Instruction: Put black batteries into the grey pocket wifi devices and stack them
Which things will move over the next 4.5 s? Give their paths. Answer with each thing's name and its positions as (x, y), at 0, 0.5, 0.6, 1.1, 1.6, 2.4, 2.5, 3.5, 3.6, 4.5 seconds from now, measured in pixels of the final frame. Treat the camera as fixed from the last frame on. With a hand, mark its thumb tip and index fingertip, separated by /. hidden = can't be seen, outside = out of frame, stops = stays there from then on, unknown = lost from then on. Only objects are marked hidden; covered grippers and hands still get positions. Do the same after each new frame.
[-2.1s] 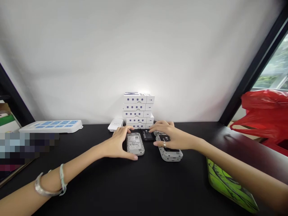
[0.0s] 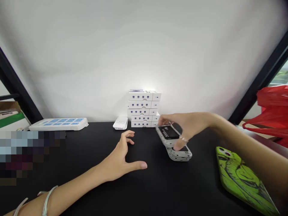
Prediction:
grey pocket wifi device: (169, 136) (167, 123) (168, 122) (167, 124) stops
grey pocket wifi device: (181, 152) (181, 152) (181, 152) (181, 152) (184, 148) (141, 158) (142, 158) (145, 161) (145, 161) (142, 157)
black 3000mAh battery: (168, 133) (167, 120) (167, 120) (166, 123) stops
black 3000mAh battery: (182, 148) (182, 148) (182, 148) (182, 148) (181, 145) (141, 155) (141, 156) (144, 156) (144, 155) (147, 138)
left hand: (146, 162)/(134, 135) (144, 161)/(135, 135) (144, 161)/(135, 136) (146, 161)/(136, 137) (146, 163)/(137, 138) (146, 181)/(138, 138) (145, 178)/(139, 139) (147, 188)/(140, 145) (147, 185)/(139, 143) (146, 177)/(137, 140)
right hand: (172, 149)/(158, 128) (167, 127)/(160, 116) (166, 125)/(160, 115) (164, 122)/(169, 112) (183, 149)/(177, 132) (143, 158)/(146, 143) (144, 158)/(145, 147) (146, 166)/(142, 145) (146, 155)/(141, 139) (150, 145)/(145, 135)

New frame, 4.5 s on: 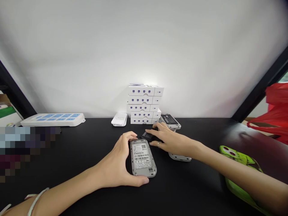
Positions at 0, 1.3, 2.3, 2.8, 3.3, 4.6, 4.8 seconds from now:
grey pocket wifi device: (171, 122) (171, 122) (171, 122) (171, 122) (171, 122) (160, 156) (149, 169)
grey pocket wifi device: (143, 158) (134, 133) (134, 132) (134, 132) (134, 132) hidden hidden
grey pocket wifi device: (180, 157) (175, 147) (150, 173) (147, 169) (148, 169) (131, 129) (131, 129)
black 3000mAh battery: (170, 119) (170, 119) (170, 119) (170, 119) (170, 119) (159, 151) (149, 165)
black 3000mAh battery: (148, 136) (148, 130) (148, 130) (148, 130) hidden hidden hidden
black 3000mAh battery: hidden (176, 145) (149, 168) (157, 133) (149, 129) (145, 128) (145, 128)
left hand: (146, 178)/(137, 137) (135, 147)/(140, 135) (160, 214)/(146, 141) (158, 202)/(138, 137) (159, 202)/(141, 141) (153, 185)/(143, 142) (157, 211)/(149, 148)
right hand: (150, 143)/(145, 132) (184, 165)/(176, 146) (154, 189)/(154, 154) (152, 130)/(151, 129) (156, 134)/(148, 129) (170, 180)/(156, 140) (158, 201)/(147, 161)

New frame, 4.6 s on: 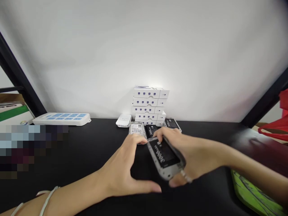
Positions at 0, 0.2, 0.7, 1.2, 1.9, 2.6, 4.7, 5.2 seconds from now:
grey pocket wifi device: (166, 158) (154, 171) (157, 174) (158, 176) (157, 174) (138, 134) (138, 128) (138, 128)
grey pocket wifi device: (173, 125) (173, 125) (173, 125) (173, 125) (173, 125) (172, 126) (163, 169) (162, 170)
black 3000mAh battery: (165, 154) (154, 167) (155, 170) (157, 171) (157, 131) (154, 129) stops
black 3000mAh battery: (172, 124) (172, 124) (172, 124) (172, 124) (172, 124) (171, 124) (160, 166) (159, 167)
left hand: (158, 187)/(149, 143) (163, 214)/(154, 150) (158, 205)/(150, 148) (158, 211)/(150, 151) (159, 208)/(146, 147) (139, 141)/(130, 121) (159, 195)/(147, 148) (159, 195)/(148, 147)
right hand: (175, 183)/(161, 143) (163, 205)/(152, 163) (156, 193)/(154, 156) (163, 182)/(154, 155) (158, 137)/(154, 133) (168, 134)/(166, 113) unknown

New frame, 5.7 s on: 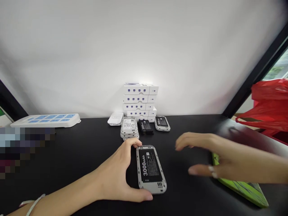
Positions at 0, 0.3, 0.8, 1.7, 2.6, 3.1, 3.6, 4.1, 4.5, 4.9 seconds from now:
grey pocket wifi device: (151, 169) (150, 169) (151, 169) (149, 169) (150, 169) (151, 170) (135, 127) (130, 123) stops
grey pocket wifi device: (162, 124) (162, 124) (162, 124) (162, 124) (162, 124) (162, 124) (162, 124) (162, 124) (172, 135) (147, 170)
black 3000mAh battery: (150, 165) (150, 166) (150, 164) (147, 125) stops
black 3000mAh battery: (162, 122) (162, 122) (162, 122) (162, 122) (162, 122) (162, 122) (162, 122) (162, 122) (171, 133) (146, 166)
left hand: (148, 196)/(140, 144) (150, 203)/(140, 144) (148, 198)/(139, 146) (143, 188)/(141, 144) (143, 189)/(141, 146) (142, 190)/(142, 148) (133, 143)/(125, 118) (129, 131)/(123, 114) (139, 178)/(141, 154) (149, 203)/(136, 143)

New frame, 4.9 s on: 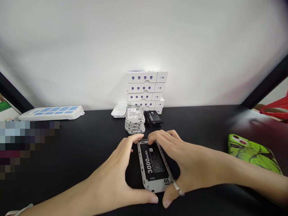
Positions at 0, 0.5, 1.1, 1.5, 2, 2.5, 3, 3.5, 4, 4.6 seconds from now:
grey pocket wifi device: (154, 166) (156, 169) (154, 166) (156, 170) (136, 111) (133, 112) (149, 160) (158, 168) (159, 166) (157, 165)
black 3000mAh battery: (153, 161) (155, 165) (161, 116) (155, 116) (155, 115) (155, 115) (156, 115) (158, 118) (155, 137) (155, 161)
left hand: (157, 201)/(142, 137) (156, 199)/(142, 137) (156, 203)/(138, 134) (149, 203)/(139, 142) (136, 119)/(125, 102) (128, 108)/(125, 111) (140, 139)/(123, 153) (151, 149)/(133, 163) (162, 198)/(141, 132) (162, 199)/(140, 135)
right hand: (165, 204)/(150, 152) (160, 194)/(154, 150) (157, 113)/(159, 112) (154, 120)/(154, 113) (167, 113)/(175, 117) (166, 111)/(173, 116) (156, 114)/(164, 114) (159, 118)/(161, 112) (156, 133)/(161, 121) (160, 195)/(148, 158)

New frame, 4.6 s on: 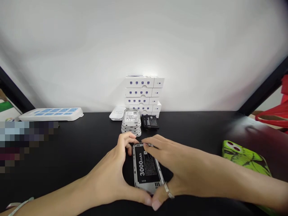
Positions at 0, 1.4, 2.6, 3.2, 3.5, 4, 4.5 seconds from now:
grey pocket wifi device: (131, 118) hidden (144, 180) (145, 177) (146, 177) (146, 175) (180, 157)
grey pocket wifi device: (148, 168) (169, 119) (168, 122) stops
black 3000mAh battery: (150, 121) (150, 121) (152, 130) (146, 162) (144, 168) (145, 172) (180, 154)
black 3000mAh battery: (148, 164) (169, 118) hidden (168, 119) stops
left hand: (152, 202)/(135, 138) (142, 153)/(138, 145) (137, 157)/(119, 171) outside/(142, 142) outside/(140, 147) outside/(139, 148) (155, 194)/(139, 145)
right hand: (151, 199)/(142, 161) (170, 129)/(164, 119) (154, 144)/(148, 121) (150, 187)/(143, 153) (147, 188)/(143, 155) (142, 204)/(136, 156) (194, 179)/(166, 145)

